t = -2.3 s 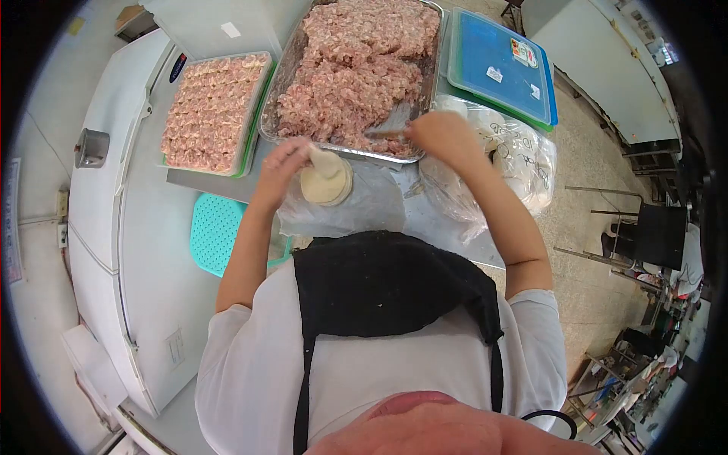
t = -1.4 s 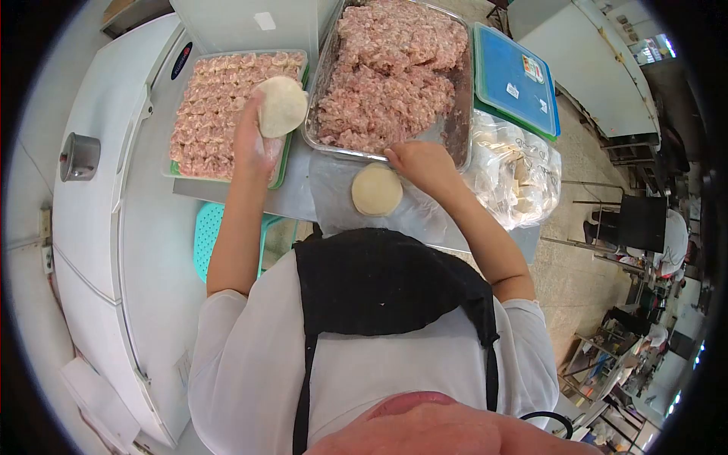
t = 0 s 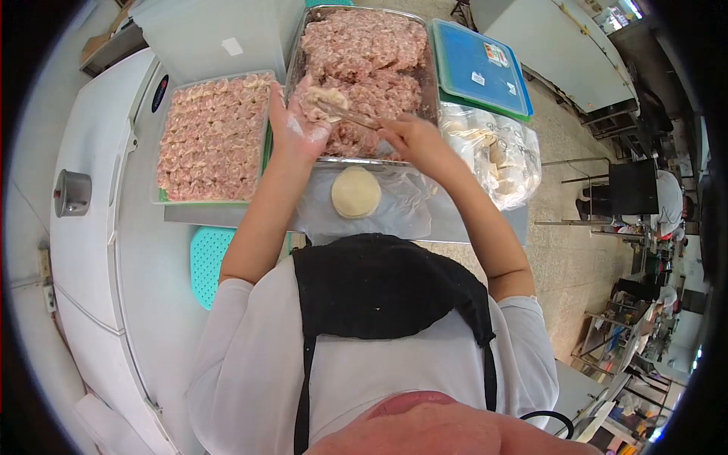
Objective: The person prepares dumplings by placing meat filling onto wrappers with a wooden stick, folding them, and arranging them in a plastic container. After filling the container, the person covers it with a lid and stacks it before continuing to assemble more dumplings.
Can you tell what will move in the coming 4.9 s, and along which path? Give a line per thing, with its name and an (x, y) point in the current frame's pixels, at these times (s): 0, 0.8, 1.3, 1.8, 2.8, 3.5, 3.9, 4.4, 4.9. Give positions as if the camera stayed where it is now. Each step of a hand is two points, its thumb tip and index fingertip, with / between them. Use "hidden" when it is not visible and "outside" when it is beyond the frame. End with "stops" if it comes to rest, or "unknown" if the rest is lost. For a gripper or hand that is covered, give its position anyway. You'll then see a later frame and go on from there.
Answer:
wooden filling stick: (355, 117) (406, 127) (386, 117) (393, 127) (373, 116) (382, 122) (414, 130) (402, 142) (395, 143)
dumpling wrapper: (324, 104) (393, 121) (364, 112) (384, 123) (153, 179) hidden hidden hidden hidden
left hand: (274, 82)/(315, 77) (407, 130)/(412, 95) (393, 111)/(379, 102) (402, 129)/(394, 104) (171, 175)/(164, 155) (162, 192)/(149, 160) (150, 199)/(148, 168) (148, 132)/(133, 115) (198, 11)/outside
right hand: (386, 132)/(385, 122) (465, 139)/(451, 133) (447, 119)/(443, 107) (461, 135)/(449, 128) (378, 139)/(374, 136) (386, 152)/(379, 148) (427, 149)/(418, 142) (442, 146)/(437, 140) (416, 146)/(417, 127)

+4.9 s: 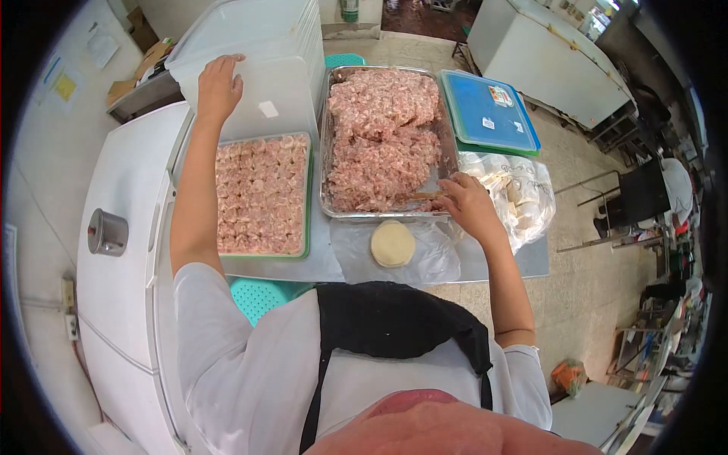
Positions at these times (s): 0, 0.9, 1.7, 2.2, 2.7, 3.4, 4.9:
wooden filling stick: (423, 196) (447, 194) stops
clear plastic lid with label: (250, 100) (250, 190) (253, 197) (264, 202) (267, 203) (255, 197) (253, 196)
clear plastic container: (250, 28) (250, 28) (250, 28) (250, 28) (250, 28) (250, 28) (212, 47)
left hand: (237, 73)/(241, 54) (236, 238)/(244, 225) (230, 246)/(248, 234) (213, 132)/(213, 133) (220, 134)/(220, 140) (190, 216)/(193, 208) (186, 215)/(183, 206)
right hand: (444, 197)/(443, 180) (303, 159)/(300, 146) (285, 141)/(286, 126) (277, 143)/(291, 129) (271, 145)/(289, 132) (257, 265)/(247, 222) (237, 77)/(256, 65)

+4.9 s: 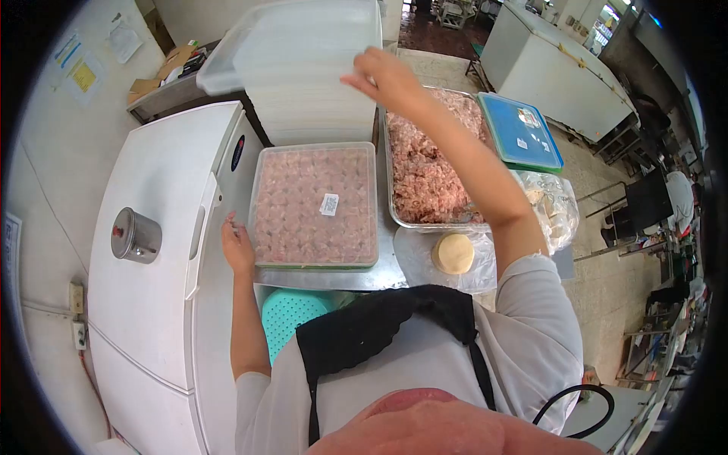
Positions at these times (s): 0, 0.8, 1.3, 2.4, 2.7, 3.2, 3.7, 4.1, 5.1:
wooden filling stick: (496, 207) (496, 207) (496, 207) (504, 210) (531, 203) stops
clear plastic container: (293, 43) (316, 198) (311, 197) (318, 198) stops
stack of dumpling wrappers: (454, 253) (454, 253) hidden (463, 249) (455, 234) (467, 225) (479, 206) (492, 209) (415, 250)
left hand: (238, 221)/(233, 211) (246, 188)/(246, 168) (249, 185)/(246, 168) (465, 254)/(462, 235) (459, 230)/(447, 218) (457, 179)/(485, 179) (464, 184)/(478, 180) (526, 261)/(534, 228) (414, 253)/(410, 250)
right hand: (344, 78)/(363, 71) (381, 261)/(389, 255) (410, 240)/(405, 234) (507, 209)/(503, 201) (505, 220)/(496, 204) (482, 234)/(474, 228) (481, 200)/(478, 186) (500, 211)/(497, 192) (475, 246)/(466, 234)

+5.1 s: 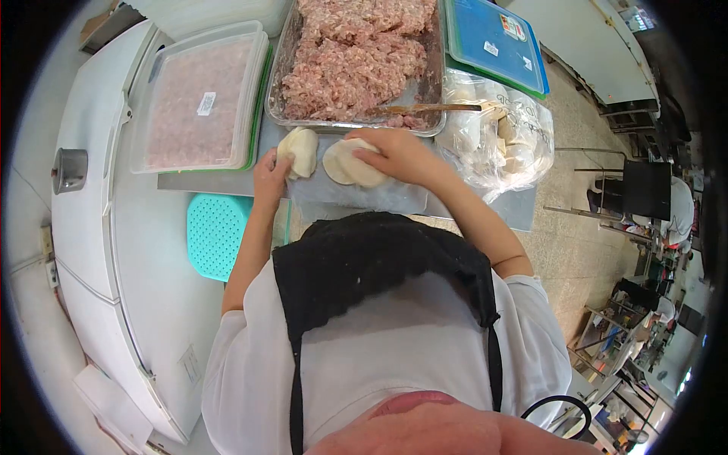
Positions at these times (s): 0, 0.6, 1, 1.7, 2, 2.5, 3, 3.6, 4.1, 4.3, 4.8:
wooden filling stick: (427, 108) (427, 108) (427, 108) (427, 108) (397, 108) (432, 97) (420, 114) (416, 119) (381, 88) (365, 73) (348, 72)
stack of dumpling wrappers: (298, 152) (359, 89) (369, 117) (348, 157) stops
dumpling wrapper: hidden hidden hidden hidden hidden hidden (340, 146) (301, 91) (319, 85) (339, 70) (313, 71)
left hand: (293, 155)/(294, 152) (308, 74)/(360, 77) (305, 82)/(383, 91) (336, 163)/(333, 148) (341, 165)/(338, 149) (348, 143)/(342, 141) (339, 146)/(344, 137) (285, 72)/(300, 67) (297, 67)/(313, 62) (304, 49)/(332, 41) (269, 41)/(320, 41)
right hand: (361, 155)/(356, 138) (348, 91)/(351, 72) (366, 118)/(367, 96) (375, 116)/(376, 101) (429, 110)/(428, 104) (458, 98)/(460, 100) (447, 110)/(450, 113) (449, 117)/(453, 119) (407, 98)/(404, 94) (390, 93)/(388, 82) (402, 98)/(401, 81)

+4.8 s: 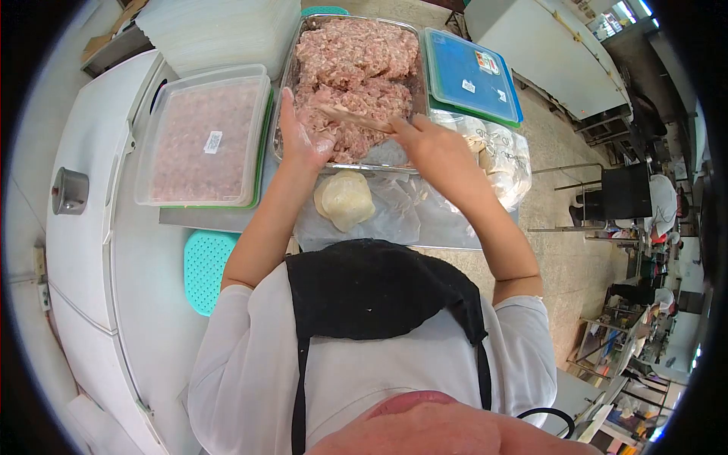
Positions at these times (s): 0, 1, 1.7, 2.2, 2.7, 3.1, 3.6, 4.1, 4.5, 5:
wooden filling stick: (359, 119) (383, 122) (424, 155) (413, 125) (435, 133) (409, 136) (365, 147) (270, 116) (336, 133) (389, 142)
dumpling wrapper: (318, 116) (333, 121) (316, 128) (319, 124) (348, 126) (341, 123) (320, 126) (263, 109) (239, 93) (257, 77)
left hand: (282, 87)/(324, 89) (341, 130)/(331, 95) (345, 133)/(336, 125) (361, 132)/(351, 119) (375, 134)/(365, 102) (371, 133)/(357, 122) (347, 144)/(344, 119) (274, 126)/(273, 102) (239, 105)/(239, 86) (260, 79)/(250, 54)
right hand: (398, 141)/(397, 125) (419, 134)/(419, 144) (446, 147)/(452, 151) (419, 138)/(411, 125) (439, 136)/(428, 127) (425, 138)/(420, 131) (402, 151)/(393, 141) (338, 130)/(340, 109) (364, 143)/(369, 133) (406, 164)/(408, 157)

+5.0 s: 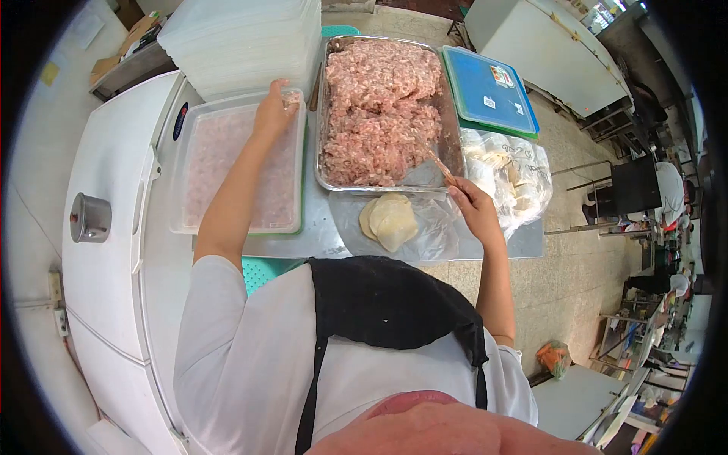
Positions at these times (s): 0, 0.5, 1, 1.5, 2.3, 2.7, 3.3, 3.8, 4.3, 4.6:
wooden filling stick: (441, 167) (448, 143) (433, 156) (419, 156) (393, 155) (411, 127) (427, 133) (440, 154) (447, 134) (410, 149)
dumpling wrapper: hidden hidden hidden (352, 210) (314, 129) (375, 108) (376, 128) (410, 149) (392, 148) (362, 154)
left hand: (296, 103)/(284, 77) (300, 112)/(297, 85) (406, 230)/(405, 220) (352, 202)/(353, 198) (303, 118)/(308, 111) (333, 88)/(371, 83) (354, 105)/(370, 100) (429, 163)/(425, 139) (414, 160)/(397, 123) (385, 167)/(376, 139)
right hand: (452, 186)/(450, 178) (468, 150)/(476, 153) (453, 158)/(455, 159) (411, 182)/(419, 181) (410, 161)/(411, 172) (426, 142)/(424, 134) (464, 144)/(457, 137) (475, 159)/(465, 149) (473, 151)/(465, 143) (450, 164)/(443, 149)

